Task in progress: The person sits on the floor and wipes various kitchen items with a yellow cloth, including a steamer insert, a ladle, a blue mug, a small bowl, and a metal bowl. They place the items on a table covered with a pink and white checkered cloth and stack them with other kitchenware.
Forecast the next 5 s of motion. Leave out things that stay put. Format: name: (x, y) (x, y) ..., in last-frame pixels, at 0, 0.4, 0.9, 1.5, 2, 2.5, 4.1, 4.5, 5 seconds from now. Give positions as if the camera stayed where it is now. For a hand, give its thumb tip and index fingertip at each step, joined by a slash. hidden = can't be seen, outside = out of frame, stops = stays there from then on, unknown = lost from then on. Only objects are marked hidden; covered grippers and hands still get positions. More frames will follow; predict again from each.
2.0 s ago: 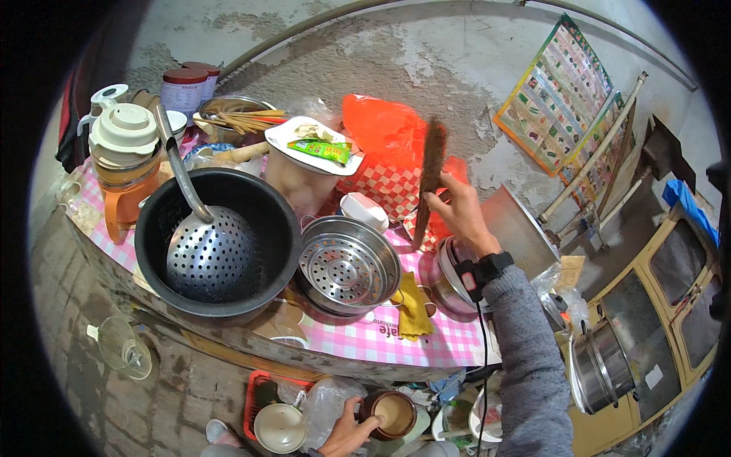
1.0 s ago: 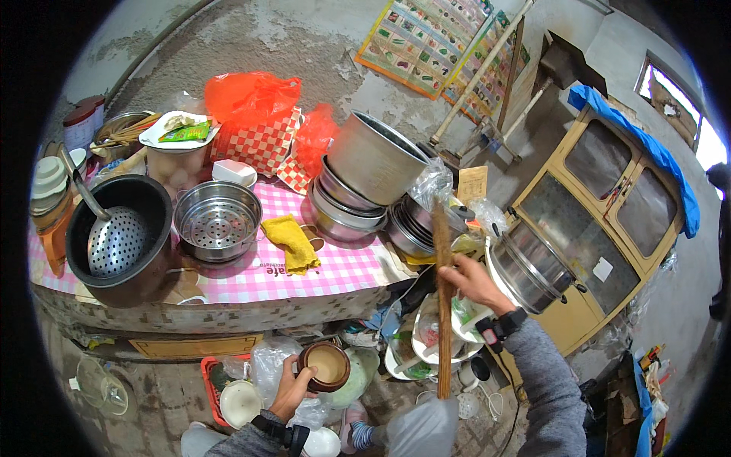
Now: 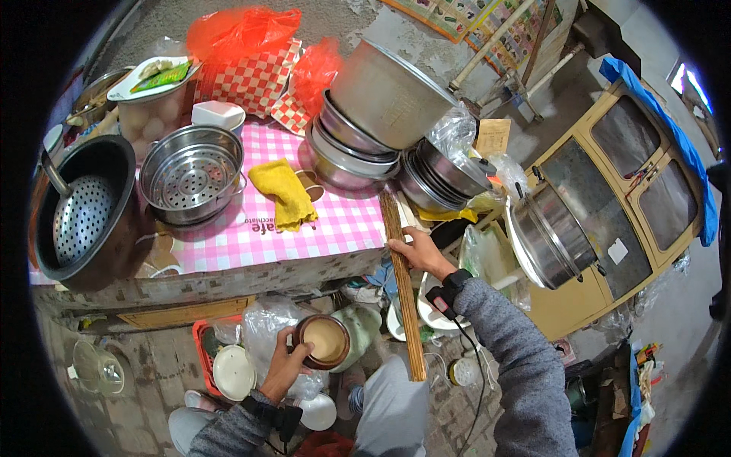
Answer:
long wooden stick: (403, 283) (400, 280) (419, 266) (415, 227) (401, 208) (372, 172) stops
brown ceramic jar: (322, 342) (320, 340) (321, 341) (320, 336) (319, 331) (313, 325) (315, 333) (314, 336) (310, 331)
yellow cloth: (284, 193) (284, 193) (284, 193) (284, 193) (284, 193) (276, 187) (305, 222) (283, 159) (296, 193)
left hand: (309, 344)/(296, 330) (306, 342)/(294, 328) (307, 343)/(296, 329) (306, 340)/(293, 325) (306, 337)/(292, 320) (301, 330)/(285, 319) (297, 338)/(288, 324) stops
right hand: (389, 241)/(399, 238) (405, 311)/(427, 277) (434, 337)/(436, 323) (425, 263)/(431, 252) (407, 234)/(417, 216) (290, 211)/(279, 181) (321, 229)/(309, 226) (298, 160)/(297, 152) (247, 142)/(248, 131)

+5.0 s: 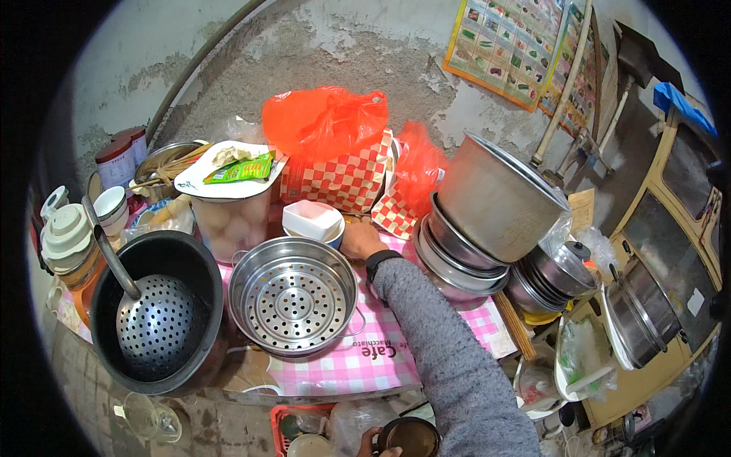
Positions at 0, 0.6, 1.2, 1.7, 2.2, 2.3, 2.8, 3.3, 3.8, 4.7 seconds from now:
brown ceramic jar: (408, 439) (410, 441) (406, 437) (407, 436) (412, 437) (412, 437) (411, 436) (414, 436) (412, 431) (388, 431)
yellow cloth: (408, 313) (425, 355) (367, 260) (348, 246) (388, 288) (365, 254) (353, 224) (373, 227) (390, 289) (358, 245)
left hand: (394, 448)/(386, 431) (393, 447)/(384, 430) (389, 443)/(378, 426) (389, 442)/(380, 423) (391, 443)/(385, 428) (391, 443)/(386, 427) (395, 442)/(388, 426) (401, 441)/(387, 426) (399, 438)/(377, 421) (371, 437)/(356, 419)
right hand: (342, 240)/(342, 227) (429, 345)/(416, 346) (381, 259)/(372, 247) (347, 251)/(349, 242) (399, 280)/(398, 273) (376, 251)/(376, 240) (343, 248)/(338, 234) (370, 242)/(379, 229) (404, 308)/(398, 286) (377, 257)/(369, 234)

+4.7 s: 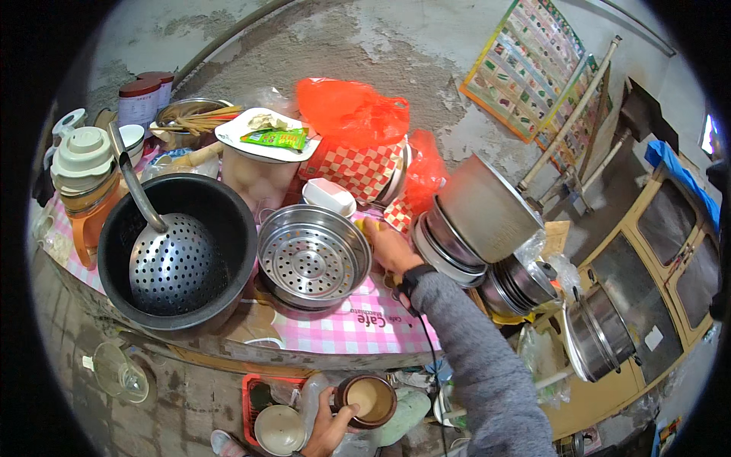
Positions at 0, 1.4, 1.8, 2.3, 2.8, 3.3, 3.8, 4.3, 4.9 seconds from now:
brown ceramic jar: (367, 401) (373, 407) (377, 412) (380, 408) (394, 409) (420, 271) (381, 214) stops
yellow cloth: (363, 226) (471, 339) (450, 309) (477, 318) (464, 340) stops
left hand: (352, 404)/(336, 389) (360, 410)/(343, 391) (363, 412)/(345, 392) (367, 410)/(350, 390) (379, 414)/(359, 388) (360, 401)/(360, 380) (350, 395)/(351, 380) (350, 400)/(350, 384) (339, 393)/(340, 379)
right hand: (373, 241)/(369, 220) (474, 348)/(469, 332) (449, 318)/(446, 301) (479, 328)/(479, 305) (409, 407)/(404, 385) (435, 285)/(419, 278) (392, 216)/(380, 215) (392, 204)/(381, 211) (465, 300)/(458, 301)

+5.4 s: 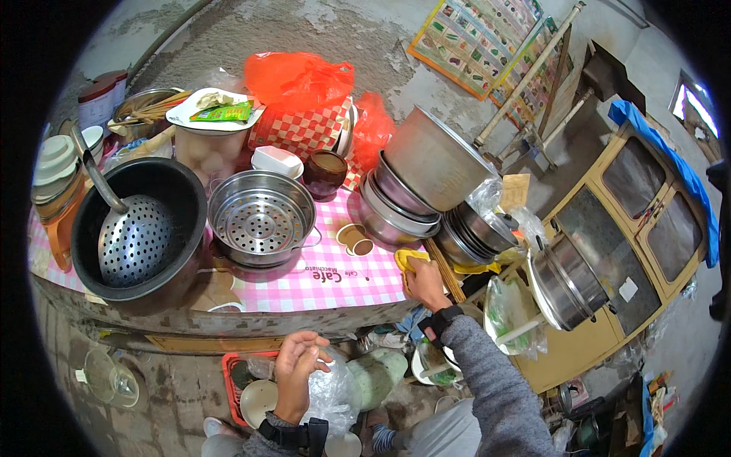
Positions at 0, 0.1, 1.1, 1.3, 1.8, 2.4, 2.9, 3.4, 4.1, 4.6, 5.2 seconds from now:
yellow cloth: (410, 262) (390, 266) (318, 233) (328, 292) (301, 273) (393, 279) (292, 361) (275, 368) (282, 368) (288, 365) (299, 366)
small steel pot with perforated steamer insert: (262, 218) (262, 218) (262, 218) (262, 218) (262, 218) (262, 218) (262, 218) (262, 218) (266, 208) (315, 211) (339, 203)
left hand: (315, 349)/(314, 335) (316, 348)/(315, 335) (300, 344)/(301, 333) (300, 346)/(302, 334) (289, 347)/(292, 338) (287, 351)/(290, 343) (285, 353)/(291, 339) (266, 350)/(265, 338) (272, 352)/(269, 339) (278, 352)/(276, 340) (287, 352)/(285, 340)
right hand: (403, 273)/(406, 266) (392, 278)/(390, 269) (327, 244)/(318, 235) (356, 302)/(333, 284) (319, 286)/(306, 269) (395, 293)/(391, 277) (311, 372)/(292, 349) (317, 239)/(306, 254) (284, 244)/(270, 242) (328, 248)/(316, 239) (351, 232)/(335, 230)

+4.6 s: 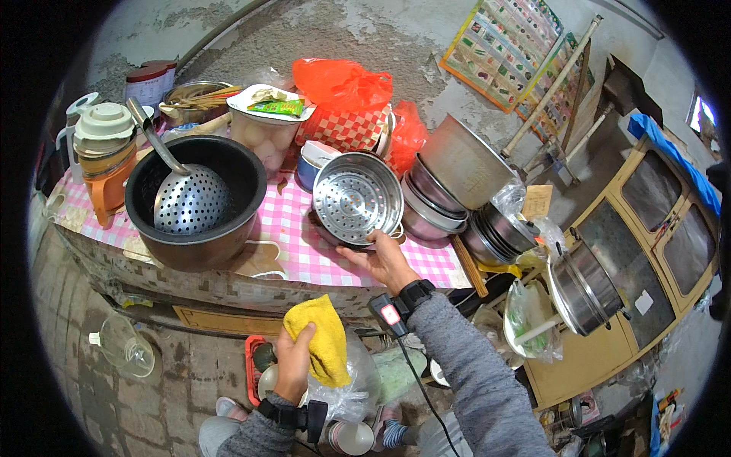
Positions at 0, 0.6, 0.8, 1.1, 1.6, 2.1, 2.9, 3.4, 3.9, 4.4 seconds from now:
yellow cloth: (320, 337) (329, 340) (327, 340) (326, 340) (325, 338) (338, 341) (309, 239) (317, 250) stops
small steel pot with perforated steamer insert: (358, 200) (378, 196) stops
silver rice cooker inner pot: (466, 161) (466, 161) (466, 161) (466, 161) (466, 161) (466, 161) (466, 161) (469, 165) (469, 146) (512, 197)
left hand: (310, 325)/(309, 315) (319, 326)/(318, 316) (319, 326)/(316, 316) (317, 327)/(316, 317) (317, 326)/(316, 316) (330, 334)/(328, 316) (298, 216)/(277, 179) (472, 167)/(466, 123) (465, 155)/(452, 132) (491, 225)/(495, 200)
right hand: (366, 234)/(355, 226) (387, 223)/(372, 222) (395, 217)/(380, 231) (402, 214)/(393, 226) (416, 232)/(405, 243) (397, 345)/(385, 353) (427, 356)/(413, 362) (436, 357)/(421, 363) (436, 349)/(423, 355) (481, 326)/(468, 329)

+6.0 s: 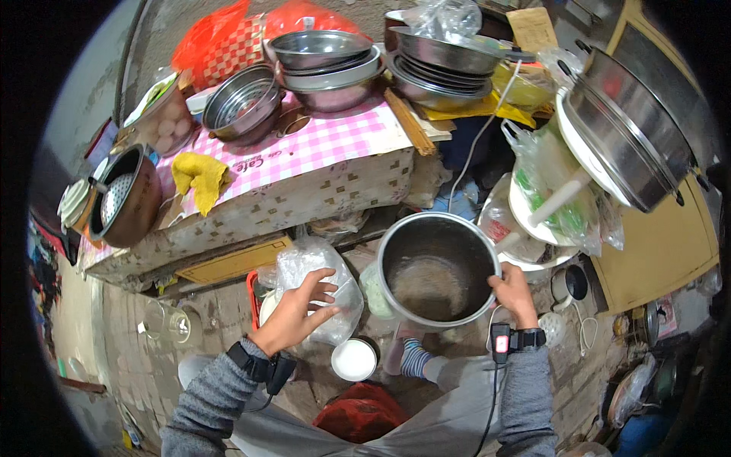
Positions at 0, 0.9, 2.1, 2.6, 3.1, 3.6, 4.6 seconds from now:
silver rice cooker inner pot: (437, 271) (392, 247) (377, 251) stops
steel basin holding a clear plastic bag and ladle: (448, 50) (448, 50) (448, 50) (448, 50) (450, 51) (453, 49) (472, 59)
left hand: (335, 314)/(330, 277) (319, 291)/(318, 283) (309, 293)/(308, 281) (321, 293)/(320, 280) (328, 292)/(328, 281) (335, 290)/(335, 281) (324, 113)/(329, 114)
right hand: (489, 278)/(485, 272) (440, 261)/(444, 256) (430, 229)/(447, 222) (464, 79)/(498, 56) (477, 66)/(490, 66) (497, 68)/(507, 68) (506, 86)/(516, 80)

